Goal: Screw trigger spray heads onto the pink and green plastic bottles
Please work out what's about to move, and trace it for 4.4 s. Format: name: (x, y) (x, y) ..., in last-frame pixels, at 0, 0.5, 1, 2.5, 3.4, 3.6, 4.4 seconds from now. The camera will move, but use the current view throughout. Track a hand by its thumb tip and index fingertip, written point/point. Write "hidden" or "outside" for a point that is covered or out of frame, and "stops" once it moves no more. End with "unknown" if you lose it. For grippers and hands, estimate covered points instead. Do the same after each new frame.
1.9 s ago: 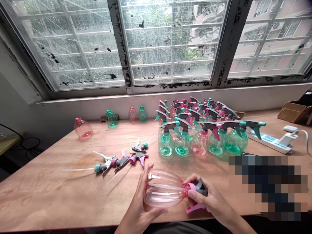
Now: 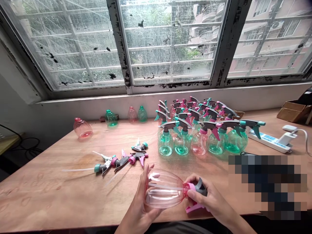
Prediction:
left hand: (164, 203)/(148, 166) (165, 211)/(147, 165) (163, 202)/(147, 166) (164, 206)/(148, 165) (161, 202)/(147, 166) (163, 206)/(147, 166) (160, 200)/(148, 166)

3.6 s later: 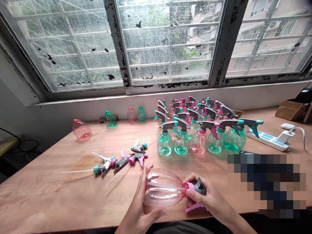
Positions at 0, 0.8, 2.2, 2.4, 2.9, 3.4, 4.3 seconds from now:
left hand: (162, 206)/(146, 167) (160, 200)/(147, 167) (162, 203)/(146, 166) (164, 206)/(147, 166) (163, 207)/(147, 167) (165, 210)/(147, 167) (161, 202)/(146, 167)

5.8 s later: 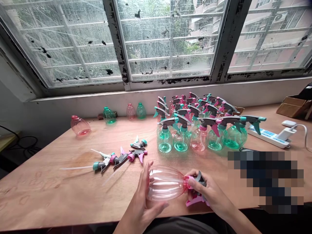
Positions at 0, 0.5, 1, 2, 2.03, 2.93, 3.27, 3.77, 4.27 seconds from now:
pale pink plastic bottle: (166, 183) (170, 185) (167, 194) (163, 209) (161, 210) (170, 175) (168, 159) stops
pink and grey spray head: (199, 185) (205, 192) (206, 201) (209, 224) (206, 227) (199, 164) (173, 140) (172, 139) (174, 140)
left hand: (163, 197)/(148, 163) (161, 201)/(151, 167) (156, 216)/(148, 172) (142, 228)/(140, 171) (140, 226)/(141, 171) (156, 174)/(158, 163) (124, 153)/(114, 145) (84, 120)/(80, 117) (89, 119)/(84, 116)
right hand: (187, 180)/(186, 185) (190, 180)/(191, 191) unknown

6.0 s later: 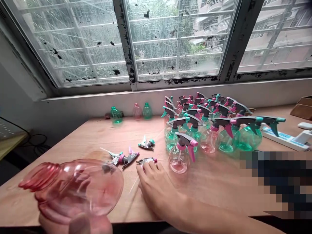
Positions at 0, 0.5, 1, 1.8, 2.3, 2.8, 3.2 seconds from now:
deeper pink plastic bottle: hidden (123, 178) (159, 194) (176, 195) (176, 191) (178, 189) (177, 187)
pink and grey spray head: (148, 162) (168, 202) (245, 193) (213, 190) stops
right hand: (144, 182)/(137, 165) (169, 212)/(158, 194) (232, 188)/(230, 176) (202, 194)/(196, 180) (203, 195)/(199, 182) (202, 193)/(201, 186) (201, 191)/(198, 183)

